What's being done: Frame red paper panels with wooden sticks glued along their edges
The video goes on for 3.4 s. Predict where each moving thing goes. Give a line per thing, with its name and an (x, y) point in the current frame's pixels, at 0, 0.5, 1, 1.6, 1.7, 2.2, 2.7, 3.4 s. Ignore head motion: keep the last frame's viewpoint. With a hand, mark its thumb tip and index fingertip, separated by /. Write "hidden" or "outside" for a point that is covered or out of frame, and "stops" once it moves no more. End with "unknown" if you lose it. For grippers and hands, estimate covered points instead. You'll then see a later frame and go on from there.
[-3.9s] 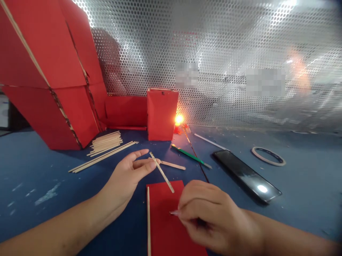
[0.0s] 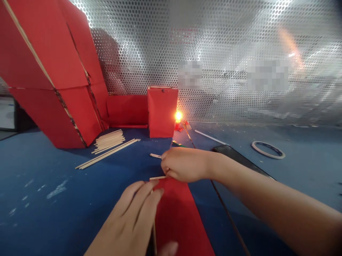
left hand: (159, 230)/(159, 194) (153, 212)/(152, 180) (154, 209)/(154, 179) (155, 210)/(155, 179) (154, 210)/(156, 180) (154, 212)/(156, 183) (154, 210)/(157, 181) (153, 212)/(159, 185)

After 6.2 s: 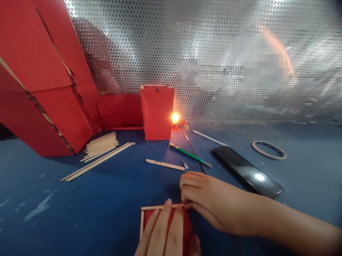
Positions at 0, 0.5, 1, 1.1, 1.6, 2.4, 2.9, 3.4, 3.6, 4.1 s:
short wooden stick: (163, 207) (163, 207) (161, 207) (159, 209) (169, 179) (185, 166) (205, 187) (208, 184) (205, 189) (194, 188)
red paper panel: (168, 243) (169, 246) (171, 243) (170, 245) (173, 224) (175, 237) outside outside outside outside
right hand: (189, 202)/(189, 213) (188, 200)/(188, 214) (184, 205)/(181, 212) (183, 204)/(181, 212) (190, 174)/(179, 173) (206, 196)/(203, 207) (229, 194)/(211, 193) (239, 197)/(217, 203) (232, 194)/(213, 204) (216, 192)/(204, 180)

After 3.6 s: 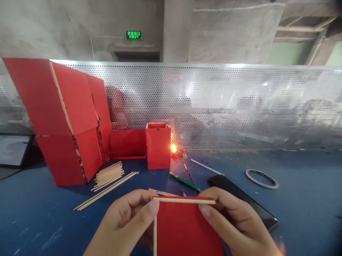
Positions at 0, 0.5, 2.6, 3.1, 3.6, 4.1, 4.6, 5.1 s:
short wooden stick: (184, 201) (178, 200) (166, 217) (166, 217) (167, 217) (159, 233) (151, 251) (152, 251)
red paper panel: (186, 241) (180, 240) outside outside outside outside outside outside
long wooden stick: hidden hidden (112, 179) (169, 232) (190, 226) (198, 239) (190, 225) (190, 223)
left hand: (161, 198)/(165, 205) (157, 188)/(158, 214) (106, 185)/(110, 184) (169, 249)/(161, 244) (159, 244)/(166, 234) unknown
right hand: (199, 204)/(193, 215) (191, 203)/(188, 199) (181, 211)/(173, 213) (177, 244)/(163, 242) (177, 206)/(178, 207) (178, 227)/(178, 224) (186, 224)/(180, 232) (185, 223)/(181, 232)

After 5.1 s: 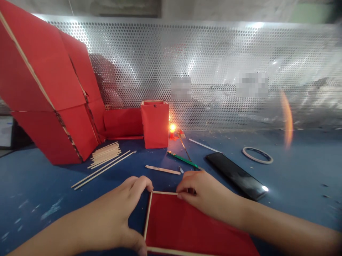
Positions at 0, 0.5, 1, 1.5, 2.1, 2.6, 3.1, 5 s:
short wooden stick: (148, 218) (147, 219) (147, 220) (147, 219) (149, 220) (147, 222) (149, 218) (184, 203)
red paper panel: (194, 227) (193, 225) (192, 224) (193, 224) (195, 224) (194, 224) (196, 222) (160, 238)
long wooden stick: (186, 194) (186, 193) (186, 194) (187, 193) (188, 194) (188, 195) (188, 194) (191, 176)
left hand: (141, 253)/(153, 196) outside/(152, 198) (145, 250)/(150, 214) (144, 251)/(151, 208) (168, 240)/(168, 208) (156, 246)/(163, 197) (157, 244)/(160, 196) (112, 238)/(136, 227)
right hand: (182, 194)/(177, 202) (181, 193)/(176, 200) (180, 194)/(175, 199) (181, 192)/(174, 198) (181, 190)/(177, 195) (222, 192)/(220, 197) (225, 194)/(220, 205) (226, 183)/(225, 189)

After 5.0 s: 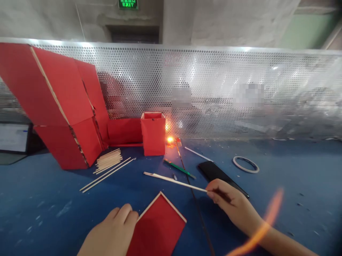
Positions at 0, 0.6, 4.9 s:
short wooden stick: (173, 207) (196, 221) (196, 221)
red paper panel: (152, 235) (157, 224) (157, 224)
long wooden stick: (182, 183) (170, 201) (144, 205)
left hand: (114, 232)/(134, 226) (138, 176)/(146, 175) (122, 209)/(126, 215)
right hand: (209, 191)/(208, 196) (202, 206)/(204, 214) (193, 196)/(192, 201)

